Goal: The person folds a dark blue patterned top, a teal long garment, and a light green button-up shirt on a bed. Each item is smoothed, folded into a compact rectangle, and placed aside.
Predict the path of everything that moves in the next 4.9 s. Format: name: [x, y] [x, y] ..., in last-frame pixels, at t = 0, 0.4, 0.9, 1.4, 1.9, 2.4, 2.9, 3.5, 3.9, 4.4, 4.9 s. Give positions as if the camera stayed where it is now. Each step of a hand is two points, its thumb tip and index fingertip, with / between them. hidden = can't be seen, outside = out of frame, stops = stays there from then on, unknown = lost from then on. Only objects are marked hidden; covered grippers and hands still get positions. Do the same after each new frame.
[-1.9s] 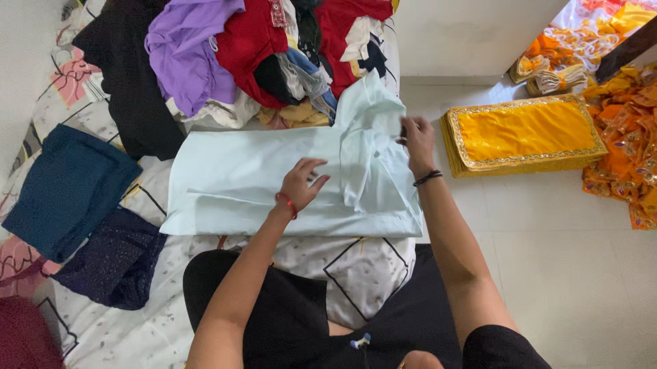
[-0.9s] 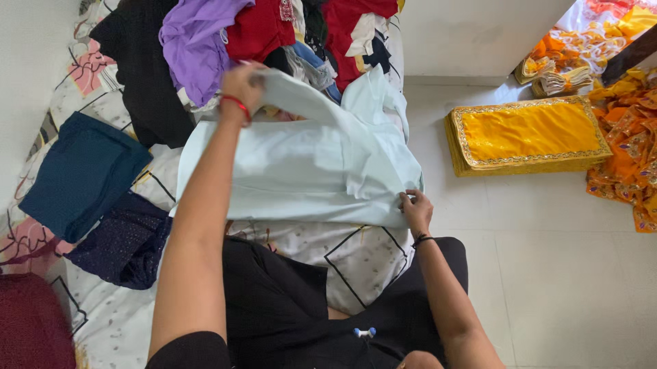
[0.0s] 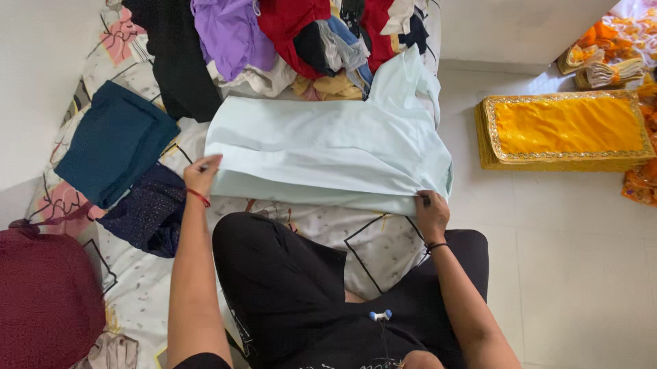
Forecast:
light green button-up shirt: [334, 152] [334, 148] [321, 148] [332, 155] [326, 166] [326, 163] [330, 164] [331, 162] [324, 163] [327, 160] [330, 168]
left hand: [220, 159]/[219, 155] [226, 169]/[221, 155] [203, 186]/[195, 198] [213, 190]/[191, 187] [259, 188]/[255, 173] [268, 190]/[261, 181] [263, 178]/[261, 170] [260, 171]/[261, 165] [263, 214]/[265, 200] [239, 202]/[245, 199] [271, 157]/[271, 156]
right hand: [417, 197]/[421, 193] [420, 201]/[420, 196] [433, 202]/[432, 206] [446, 205]/[451, 204] [413, 214]/[409, 201] [415, 219]/[410, 210] [359, 163]/[355, 160] [371, 173]/[376, 162] [413, 215]/[410, 207] [424, 219]/[415, 212] [438, 158]/[433, 152]

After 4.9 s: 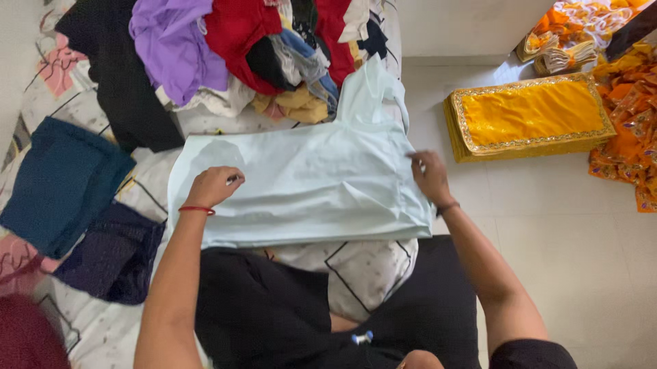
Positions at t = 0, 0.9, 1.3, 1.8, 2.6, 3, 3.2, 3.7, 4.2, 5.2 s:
light green button-up shirt: [305, 184] [318, 186] [314, 191] [306, 197] [303, 201] [323, 201] [319, 200] [305, 202] [306, 198] [304, 203]
left hand: [240, 182]/[240, 181] [211, 150]/[211, 143] [192, 171]/[200, 166] [191, 198]/[203, 192] [212, 188]/[214, 176] [187, 181]/[182, 174] [181, 174]/[173, 181] [182, 177]/[164, 174] [332, 277]/[367, 255] [246, 214]/[257, 196]
right hand: [416, 162]/[409, 157] [428, 83]/[428, 81] [478, 89]/[469, 81] [443, 211]/[427, 213] [377, 246]/[362, 235] [427, 170]/[434, 162] [420, 156]/[431, 154] [412, 162]/[420, 154] [420, 205]/[405, 191] [402, 200]/[400, 196]

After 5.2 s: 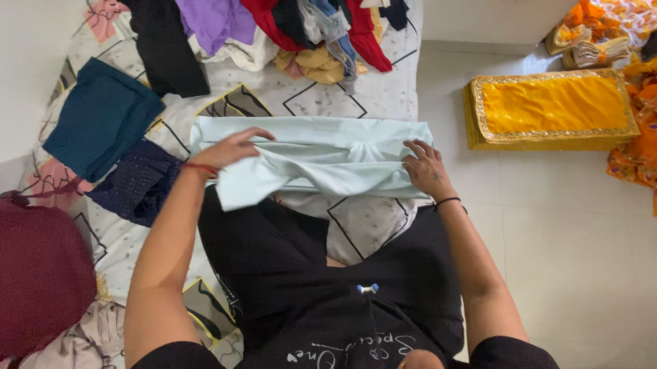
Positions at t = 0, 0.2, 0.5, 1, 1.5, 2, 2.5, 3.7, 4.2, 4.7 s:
light green button-up shirt: [313, 159] [316, 157] [317, 157] [316, 161] [312, 158] [316, 162] [322, 167] [319, 166] [328, 163] [336, 163]
left hand: [258, 157]/[270, 143] [238, 145]/[238, 131] [223, 149]/[228, 143] [231, 145]/[222, 130] [205, 148]/[203, 140] [214, 124]/[210, 120] [222, 126]/[212, 116] [342, 184]/[338, 196] [209, 138]/[189, 147] [231, 147]/[223, 148]
right hand: [406, 167]/[405, 163] [404, 165]/[403, 162] [403, 162]/[405, 159] [400, 161]/[404, 154] [409, 155]/[409, 150] [406, 134]/[409, 134] [404, 138]/[409, 140] [406, 141]/[415, 144] [291, 148]/[292, 138] [222, 145]/[249, 137]

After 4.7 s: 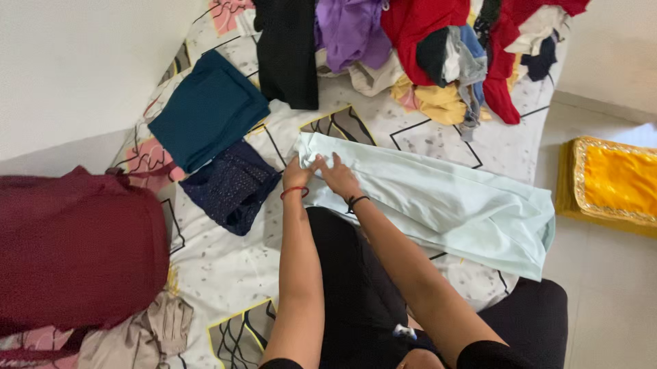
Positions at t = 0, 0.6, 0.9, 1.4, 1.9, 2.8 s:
light green button-up shirt: [423, 200] [445, 203] [456, 196] [467, 205] [444, 190] [435, 194]
left hand: [321, 160]/[308, 157] [391, 195]/[386, 162] [392, 167]/[391, 160] [411, 194]/[397, 190] [388, 178]/[383, 171] [441, 226]/[452, 208]
right hand: [315, 158]/[337, 152] [386, 162]/[377, 160] [489, 200]/[484, 178] [534, 207]/[521, 205] [508, 202]/[501, 193] [502, 213]/[493, 204]

